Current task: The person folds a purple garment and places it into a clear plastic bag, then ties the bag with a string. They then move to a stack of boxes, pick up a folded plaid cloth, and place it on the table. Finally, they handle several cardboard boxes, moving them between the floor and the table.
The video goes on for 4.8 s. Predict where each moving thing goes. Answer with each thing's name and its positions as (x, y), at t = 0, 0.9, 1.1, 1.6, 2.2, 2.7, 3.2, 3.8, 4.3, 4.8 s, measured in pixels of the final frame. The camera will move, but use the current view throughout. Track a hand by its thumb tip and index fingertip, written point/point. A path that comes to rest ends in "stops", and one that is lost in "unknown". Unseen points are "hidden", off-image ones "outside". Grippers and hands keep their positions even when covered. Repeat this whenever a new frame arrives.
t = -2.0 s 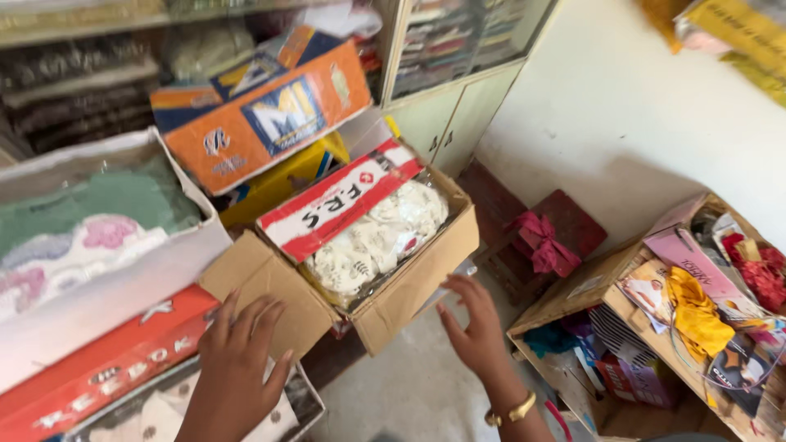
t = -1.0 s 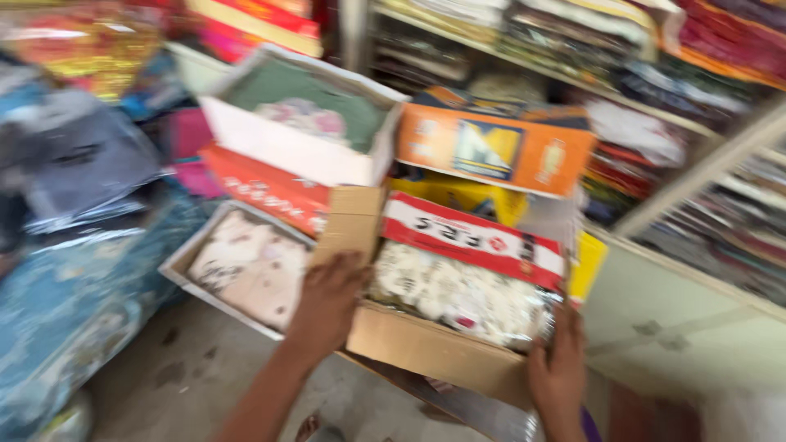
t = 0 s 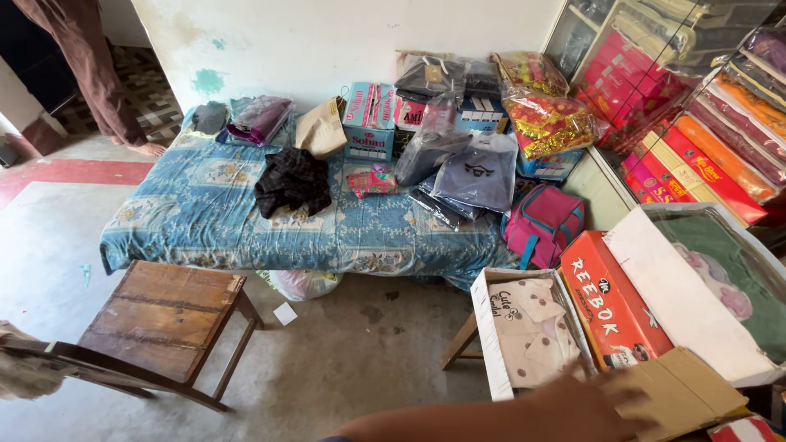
left hand: outside/(647, 419) (387, 346)/(394, 302) (417, 347)/(427, 305) (470, 354)/(482, 319) (496, 369)/(513, 334) outside outside (439, 377)/(452, 339) (301, 278)/(303, 246) (258, 206)/(256, 184)
right hand: (642, 432)/(663, 409) (478, 356)/(482, 323) (510, 368)/(518, 335) (552, 392)/(566, 362) (578, 411)/(595, 382) outside outside (514, 399)/(525, 367) (363, 260)/(364, 237) (325, 200)/(323, 184)

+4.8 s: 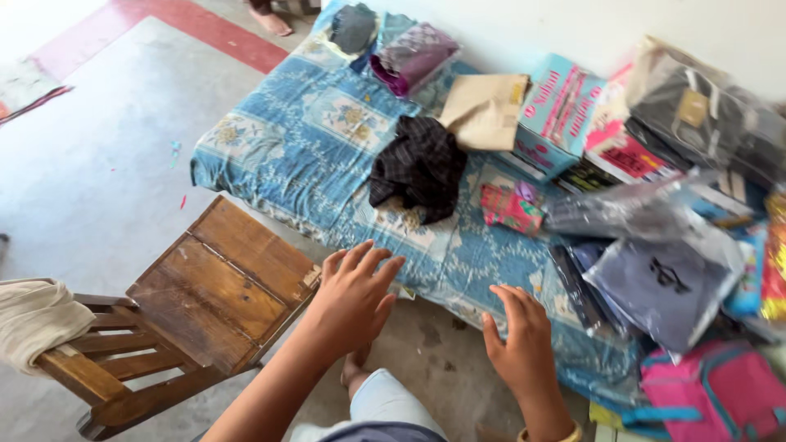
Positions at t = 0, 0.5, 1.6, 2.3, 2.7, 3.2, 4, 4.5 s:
left hand: (391, 296)/(401, 258) (384, 215)/(390, 176) (387, 190)/(395, 157) (433, 217)/(446, 183) (440, 243)/(461, 217) (383, 278)/(405, 248) outside outside
right hand: (486, 316)/(495, 290) (480, 227)/(487, 203) (501, 212)/(513, 190) (537, 265)/(553, 242) (539, 338)/(562, 320) (482, 360)/(503, 336) (11, 386)/outside outside

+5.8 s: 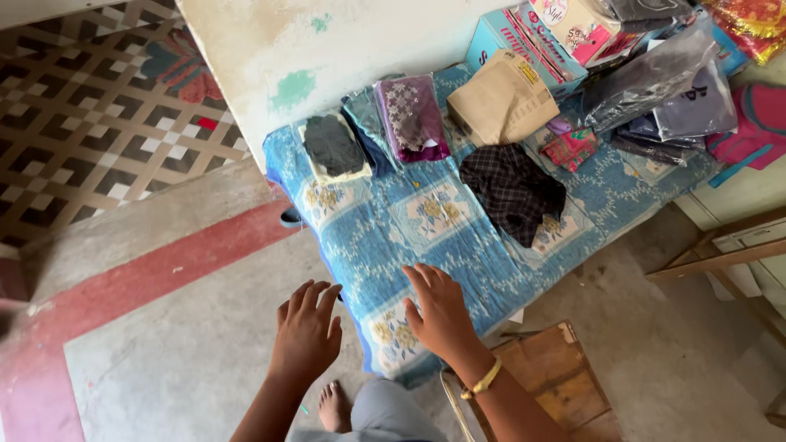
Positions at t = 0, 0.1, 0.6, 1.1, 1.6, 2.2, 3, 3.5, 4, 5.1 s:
bagged yellow and dark grey child's outfit: (333, 146) (333, 146) (333, 146) (334, 157) (344, 201) (475, 381) outside outside outside outside
left hand: (336, 321)/(337, 285) (331, 288)/(331, 254) (315, 206)/(315, 202) (319, 175)/(312, 179) (325, 204)/(326, 203) (456, 343)/(472, 341) outside outside outside outside
right hand: (406, 298)/(407, 265) (393, 271)/(396, 238) (355, 191)/(362, 167) (355, 171)/(370, 169) (356, 220)/(375, 231) (451, 420)/(474, 413) outside outside outside outside

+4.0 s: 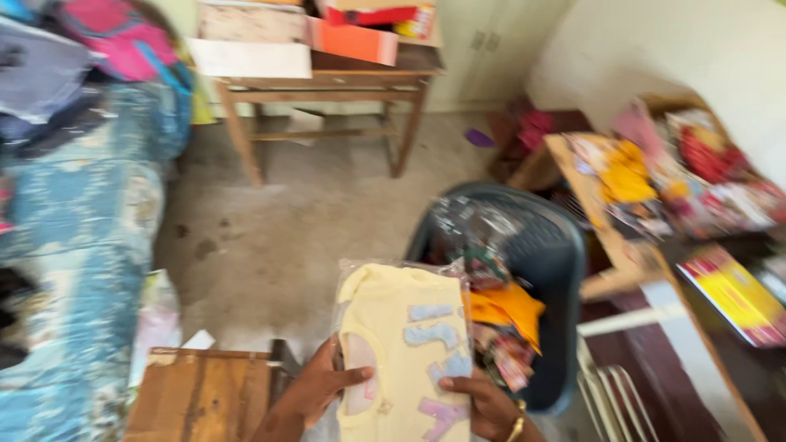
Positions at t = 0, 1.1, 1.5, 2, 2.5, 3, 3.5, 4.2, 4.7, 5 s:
bagged yellow and dark grey child's outfit: (403, 354) (309, 93) outside outside outside outside outside outside stops
left hand: (371, 371)/(367, 334) (252, 121)/(273, 133) (224, 11)/(208, 2) outside outside outside outside outside outside outside
right hand: (445, 382)/(428, 360) (343, 116)/(339, 113) (292, 18)/(294, 17) outside outside outside outside outside outside outside

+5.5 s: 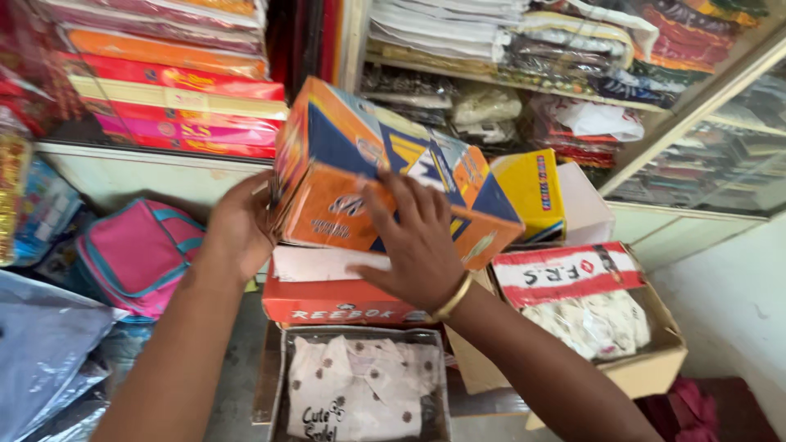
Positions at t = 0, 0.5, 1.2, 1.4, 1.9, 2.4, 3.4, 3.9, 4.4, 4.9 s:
orange and blue MI Collection box lid: (393, 184) (378, 197) (373, 207) (372, 205) (255, 218) outside outside stops
white cardboard garment box: (329, 264) (343, 273) hidden hidden hidden hidden hidden hidden hidden hidden
red Reebok dresses box: (350, 303) (350, 303) (350, 303) (350, 303) (350, 303) (350, 303) (350, 303) (350, 303) (361, 246) (344, 248)
left hand: (259, 174)/(284, 170) (254, 206)/(266, 217) (290, 199)/(277, 176) (289, 194)/(297, 199) (88, 294)/(146, 267) outside outside (244, 385)/(231, 333) (266, 271)/(273, 274) (248, 275)/(258, 267)
right hand: (366, 257)/(379, 179) (487, 196)/(466, 198) (464, 199)/(448, 204) (464, 191)/(448, 197) (359, 157)/(341, 152) (89, 425)/(76, 397) outside (378, 358)/(377, 331) (407, 344)/(422, 330) (428, 320)/(425, 311)

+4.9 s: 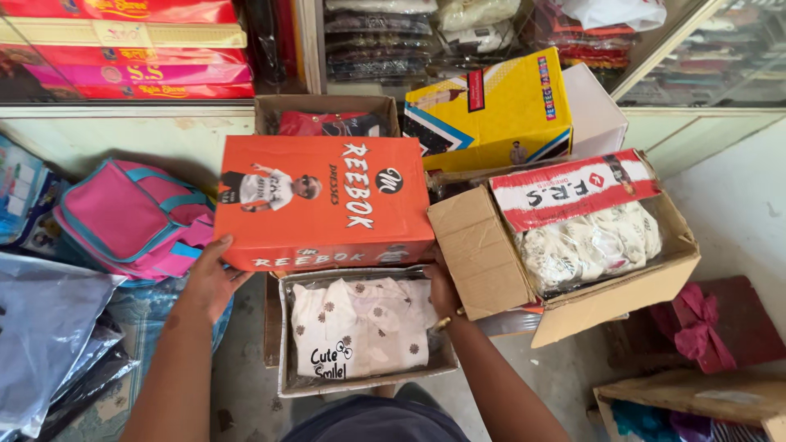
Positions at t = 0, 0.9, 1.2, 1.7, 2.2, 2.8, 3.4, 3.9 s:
red Reebok dresses box: (324, 200) (116, 408) outside outside outside hidden hidden hidden
orange Sweeden dresses box: hidden (346, 201) (346, 201) (346, 201) (346, 201) (346, 201) (341, 218) (332, 224)
left hand: (225, 240)/(237, 229) outside outside outside outside (314, 338)/(311, 294) (272, 253)/(276, 254) (265, 261)/(265, 266)
right hand: (427, 263)/(423, 254) (262, 309)/(252, 292) (188, 403)/(184, 397) outside outside (430, 332)/(435, 300) (407, 248)/(430, 230) (398, 256)/(410, 245)

